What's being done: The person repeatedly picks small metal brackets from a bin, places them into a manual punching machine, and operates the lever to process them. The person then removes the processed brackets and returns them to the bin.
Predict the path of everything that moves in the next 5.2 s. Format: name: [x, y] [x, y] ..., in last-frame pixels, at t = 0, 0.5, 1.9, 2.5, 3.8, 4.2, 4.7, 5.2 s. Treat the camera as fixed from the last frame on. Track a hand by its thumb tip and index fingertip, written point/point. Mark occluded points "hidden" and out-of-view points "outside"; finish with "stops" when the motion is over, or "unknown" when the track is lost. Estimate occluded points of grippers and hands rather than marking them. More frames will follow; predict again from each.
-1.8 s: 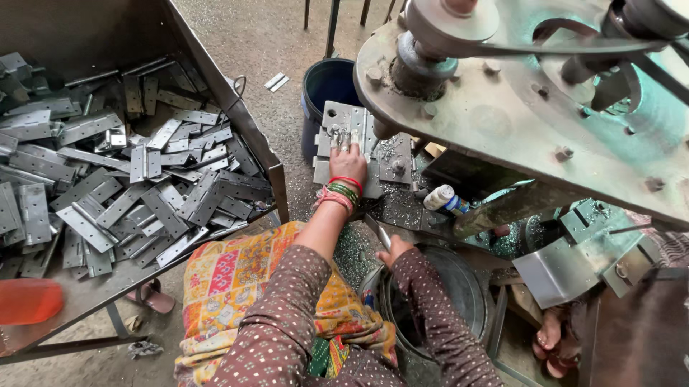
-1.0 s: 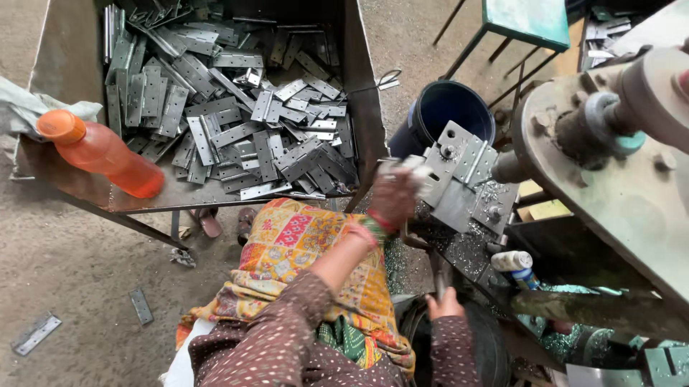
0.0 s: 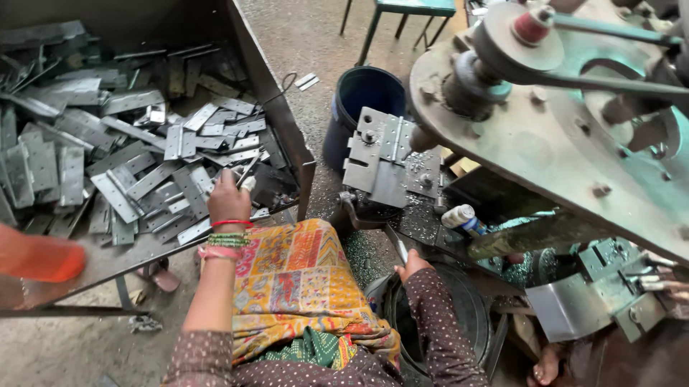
metal machine lever: [395, 242] [393, 245] [390, 242] [385, 252] [390, 243] stops
steel hinge bracket: [396, 140] [396, 140] [396, 140] [396, 119] hidden hidden hidden hidden
steel hinge bracket: [245, 174] [384, 181] [385, 177] [386, 157] [384, 157] [387, 191] [351, 164] [384, 181]
left hand: [242, 184]/[234, 176] [392, 210]/[389, 193] [385, 204]/[378, 193] [382, 184]/[378, 174] [378, 188]/[378, 183] [381, 203]/[383, 197] [363, 173]/[372, 156] [387, 212]/[375, 194]
right hand: [396, 269]/[413, 261] [391, 269]/[408, 259] [388, 270]/[403, 263] [382, 273]/[397, 266] [388, 258]/[405, 260] [385, 262]/[401, 256] [384, 259]/[400, 254] [383, 266]/[402, 257]

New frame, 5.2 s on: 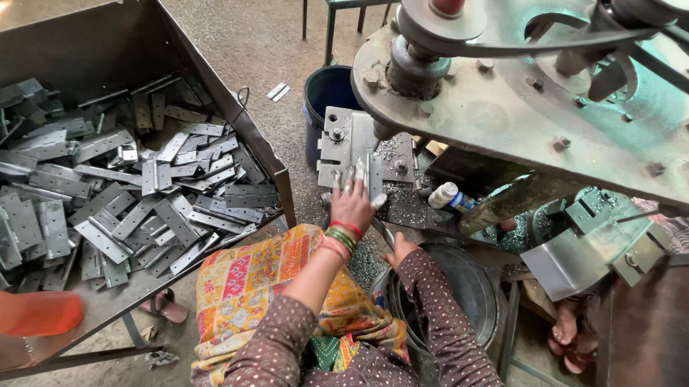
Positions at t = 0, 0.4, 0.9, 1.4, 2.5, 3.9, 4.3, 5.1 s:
metal machine lever: [385, 234] [380, 249] [381, 251] [383, 244] [388, 234] [409, 227] [395, 234] [391, 232]
steel hinge bracket: [367, 174] [364, 168] [363, 156] [365, 145] [363, 132] stops
steel hinge bracket: [251, 196] [251, 196] [251, 196] [251, 196] [251, 196] [258, 203] [265, 196] [368, 169]
left hand: [376, 204]/[361, 188] [369, 196]/[357, 179] [363, 180]/[356, 172] [365, 176]/[363, 171] [362, 159]/[359, 155] [251, 188]/[253, 189] [251, 219]/[250, 211] [371, 192]/[366, 181]
right hand: [384, 257]/[400, 246] [381, 269]/[394, 255] [378, 271]/[390, 263] [381, 262]/[395, 256] [389, 258]/[401, 248] [416, 255]/[430, 245] [398, 261]/[414, 250] [392, 255]/[408, 244]

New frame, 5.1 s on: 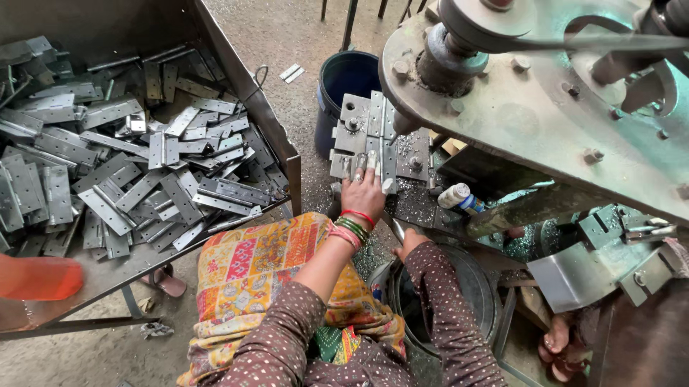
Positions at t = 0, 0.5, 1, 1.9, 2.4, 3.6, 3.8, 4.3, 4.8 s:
steel hinge bracket: [379, 161] [381, 161] [381, 149] [383, 131] [380, 122] [377, 170] [355, 165] [380, 157] [380, 160]
left hand: [379, 185]/[375, 173] [377, 186]/[372, 176] [377, 182]/[373, 174] [376, 168]/[376, 161] [376, 151]/[372, 148] [393, 172]/[391, 171] [378, 168]/[372, 150] [380, 184]/[372, 170] [372, 189]/[370, 176]

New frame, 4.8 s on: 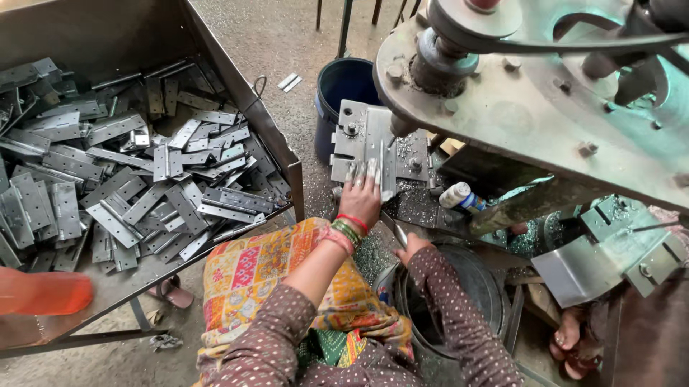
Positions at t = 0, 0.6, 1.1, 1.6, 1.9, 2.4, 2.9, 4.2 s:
metal machine lever: [396, 230] [394, 232] [393, 237] [391, 244] [400, 239] [417, 226] [413, 228] [393, 240]
steel hinge bracket: [380, 163] [377, 150] [380, 137] [379, 126] stops
steel hinge bracket: [227, 210] [227, 210] [227, 210] [227, 210] [227, 210] [227, 210] [229, 200] [379, 159]
left hand: [373, 192]/[371, 180] [378, 177]/[372, 169] [380, 164]/[375, 158] [376, 151]/[373, 149] [378, 155]/[375, 149] [273, 183]/[267, 178] [232, 201]/[233, 200] [385, 186]/[374, 169]
right hand: [395, 254]/[411, 249] [395, 255]/[408, 250] [395, 255]/[405, 250] [391, 263]/[400, 262] [393, 259]/[410, 256] [417, 249]/[435, 246] [415, 253]/[436, 247] [393, 262]/[409, 260]

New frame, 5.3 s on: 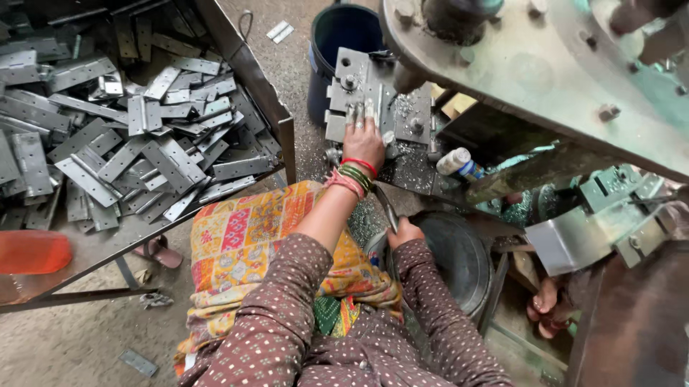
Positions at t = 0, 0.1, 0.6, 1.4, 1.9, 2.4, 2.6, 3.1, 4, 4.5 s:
metal machine lever: [388, 210] [389, 209] [386, 211] [384, 215] [389, 196] [387, 196] [387, 195] [386, 204] [387, 195] [386, 198]
steel hinge bracket: [378, 108] [378, 108] [378, 110] [380, 84] [376, 142] [353, 134] [347, 119] [377, 126] [374, 114] [376, 106]
left hand: [377, 132]/[371, 122] [376, 141]/[371, 132] [376, 144]/[371, 135] [375, 118]/[372, 115] [374, 169]/[373, 155] [385, 128]/[385, 121] [359, 131]/[350, 115] [378, 150]/[370, 136] [369, 140]/[366, 130] [371, 136]/[367, 132]

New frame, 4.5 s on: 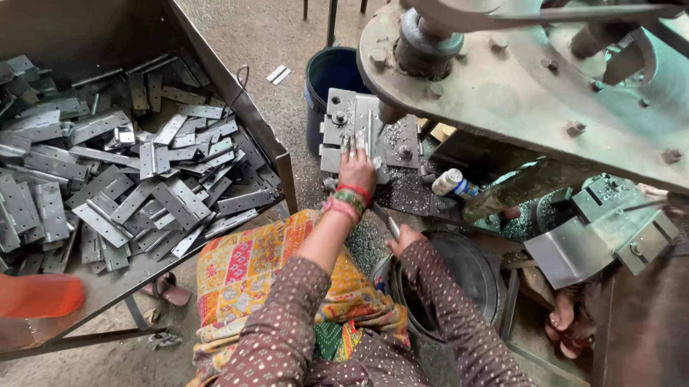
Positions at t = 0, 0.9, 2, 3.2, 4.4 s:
metal machine lever: [388, 221] [391, 233] [413, 221] [387, 223] [386, 233]
steel hinge bracket: [368, 134] [370, 116] [370, 115] [370, 115] hidden
steel hinge bracket: hidden hidden [249, 191] [356, 158] [368, 142]
left hand: [368, 163]/[364, 160] [371, 159]/[367, 151] [267, 191]/[260, 180] [360, 176]/[342, 157] [370, 161]/[364, 150]
right hand: [386, 244]/[402, 240] [387, 253]/[400, 246] [415, 245]/[432, 238] [386, 245]/[403, 237] [387, 250]/[398, 245]

